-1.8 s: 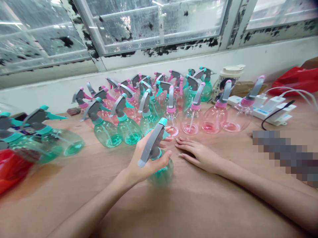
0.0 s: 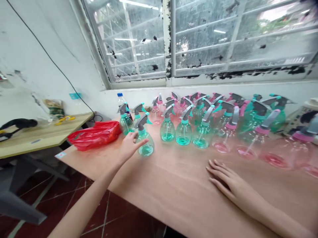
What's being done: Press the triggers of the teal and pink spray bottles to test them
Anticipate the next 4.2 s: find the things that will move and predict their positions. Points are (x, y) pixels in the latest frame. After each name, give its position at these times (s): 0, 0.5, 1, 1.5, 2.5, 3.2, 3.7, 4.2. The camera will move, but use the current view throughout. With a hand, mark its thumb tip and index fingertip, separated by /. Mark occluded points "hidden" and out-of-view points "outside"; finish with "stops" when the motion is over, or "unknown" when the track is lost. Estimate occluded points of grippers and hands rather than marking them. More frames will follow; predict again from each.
teal spray bottle with grey trigger head: (145, 140) (151, 130) (153, 123) stops
teal spray bottle with grey trigger head: (167, 128) (167, 128) (167, 128) (167, 128) (167, 141) (218, 173) (223, 166) (223, 161)
left hand: (148, 139)/(142, 135) (154, 129)/(147, 124) (155, 126)/(149, 122) (154, 124)/(147, 116) (171, 139)/(165, 132) (244, 156)/(236, 139) (239, 151)/(242, 142) (235, 148)/(244, 144)
right hand: (212, 181)/(206, 169) (171, 164)/(168, 156) (163, 157)/(161, 150) (163, 157)/(161, 150) (173, 158)/(177, 140) (213, 198)/(213, 153) (235, 169)/(228, 160) (233, 169)/(226, 158)

